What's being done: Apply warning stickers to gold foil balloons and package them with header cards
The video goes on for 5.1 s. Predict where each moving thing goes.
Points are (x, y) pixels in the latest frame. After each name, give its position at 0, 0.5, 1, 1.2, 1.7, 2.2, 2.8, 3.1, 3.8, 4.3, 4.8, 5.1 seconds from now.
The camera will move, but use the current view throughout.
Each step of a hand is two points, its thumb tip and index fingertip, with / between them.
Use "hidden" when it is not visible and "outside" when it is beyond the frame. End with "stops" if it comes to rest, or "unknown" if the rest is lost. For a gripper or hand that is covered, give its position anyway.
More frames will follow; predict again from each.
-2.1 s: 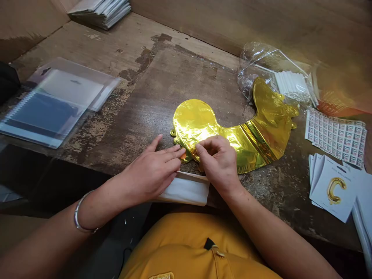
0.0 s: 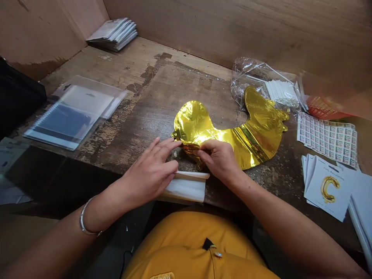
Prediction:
gold foil C balloon: (239, 146) (245, 142) (233, 131) (265, 111) hidden hidden hidden hidden hidden hidden hidden hidden
nearly empty white sticker backing sheet: (185, 187) (189, 189) (190, 188) (191, 188) (197, 187) (195, 195) (197, 192) (190, 195) (187, 195) (185, 195) (186, 191) (186, 191)
small warning sticker: hidden hidden hidden hidden hidden hidden (190, 176) (191, 177) (193, 177) (191, 180) (195, 148) (192, 149)
left hand: (172, 169)/(172, 172) (189, 169)/(187, 172) (187, 168)/(186, 172) (183, 168)/(184, 172) (185, 173)/(186, 177) (191, 184)/(187, 186) (188, 176)/(187, 177) (191, 178)/(193, 179) (189, 178)/(191, 180) (187, 179)/(188, 181) (178, 166)/(181, 167) (177, 166)/(180, 167)
right hand: (195, 150)/(199, 156) (203, 136)/(209, 146) (236, 137)/(232, 140) (286, 112)/(283, 115) (250, 140)/(248, 132) (206, 187)/(205, 170) (214, 171)/(213, 173) (197, 178)/(192, 174) (197, 180)/(195, 171) (198, 186)/(195, 184) (194, 145)/(195, 150) (192, 148)/(193, 154)

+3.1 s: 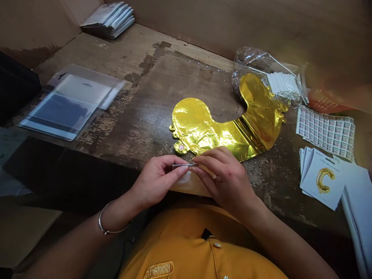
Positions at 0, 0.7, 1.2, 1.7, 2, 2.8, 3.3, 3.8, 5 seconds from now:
small warning sticker: (191, 166) (193, 166) (191, 169) (195, 139) (192, 140) hidden hidden hidden hidden
left hand: (191, 167)/(193, 169) (189, 167)/(190, 169) (187, 168)/(188, 171) (178, 157)/(181, 158) (177, 157)/(180, 158) (175, 156)/(183, 155) (172, 157)/(175, 157) (183, 154)/(184, 155) (185, 158)/(186, 161)
right hand: (197, 166)/(192, 164) (197, 169)/(195, 160) (198, 175)/(195, 173) (194, 136)/(195, 141) (192, 139)/(193, 145) (193, 138)/(198, 134) (192, 147)/(187, 146) (195, 128)/(204, 142) (291, 117)/(293, 114)

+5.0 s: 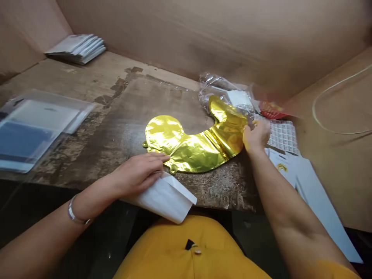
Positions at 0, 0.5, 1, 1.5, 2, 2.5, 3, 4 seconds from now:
nearly empty white sticker backing sheet: (166, 198) (169, 193) (163, 194) (156, 197) (153, 199) (162, 204) (163, 202) (159, 201)
small warning sticker: hidden (159, 171) (158, 176) (157, 176) (158, 179) (176, 149) (168, 152) hidden
left hand: (160, 173)/(162, 176) (160, 180)/(159, 181) (159, 183)/(160, 179) (159, 178)/(158, 184) (154, 173)/(158, 184) (152, 177)/(153, 181) (155, 178)/(156, 179) (154, 177)/(156, 177)
right hand: (247, 126)/(248, 123) (175, 179)/(177, 183) (163, 175)/(163, 177) (164, 180)/(157, 177) (164, 185)/(155, 181) (175, 150)/(176, 153) (167, 153)/(168, 157) (166, 157)/(164, 152)

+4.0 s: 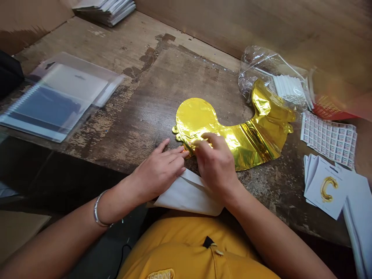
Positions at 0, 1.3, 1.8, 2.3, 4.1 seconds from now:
gold foil C balloon: (243, 146) (254, 143) (256, 138) (247, 130) hidden
nearly empty white sticker backing sheet: (187, 194) (198, 204) (200, 201) (201, 200) hidden
left hand: (183, 168)/(184, 167) (194, 172)/(190, 172) (200, 168)/(195, 171) (198, 169)/(192, 171) unknown
right hand: (197, 147)/(194, 141) (204, 124)/(213, 138) (221, 147)/(217, 143) (251, 125)/(245, 128) outside

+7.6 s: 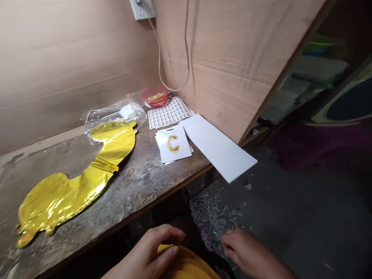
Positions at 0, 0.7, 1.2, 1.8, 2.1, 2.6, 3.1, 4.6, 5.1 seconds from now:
full warning sticker sheet: (169, 113) (169, 113) (169, 113) (168, 112) (166, 113) (71, 161) (43, 264) outside outside
left hand: (177, 246)/(184, 237) (88, 240)/(99, 230) (99, 214)/(106, 210) unknown
right hand: (224, 246)/(231, 257) (165, 129)/(162, 119) (165, 127)/(164, 121) (169, 121)/(168, 123) (165, 108)/(167, 110) (45, 213)/(33, 205) (25, 220)/(52, 214) outside outside

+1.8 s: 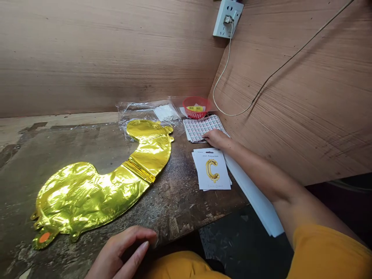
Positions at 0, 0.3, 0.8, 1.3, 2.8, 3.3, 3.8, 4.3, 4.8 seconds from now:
full warning sticker sheet: (203, 128) (202, 128) (143, 179) outside outside outside outside outside outside
right hand: (205, 138)/(201, 139) (208, 126)/(207, 127) (120, 250)/(102, 231) (76, 238)/(97, 230) (24, 276)/(17, 272) outside/(19, 275) (25, 270)/(22, 275) outside (33, 262)/(29, 267)

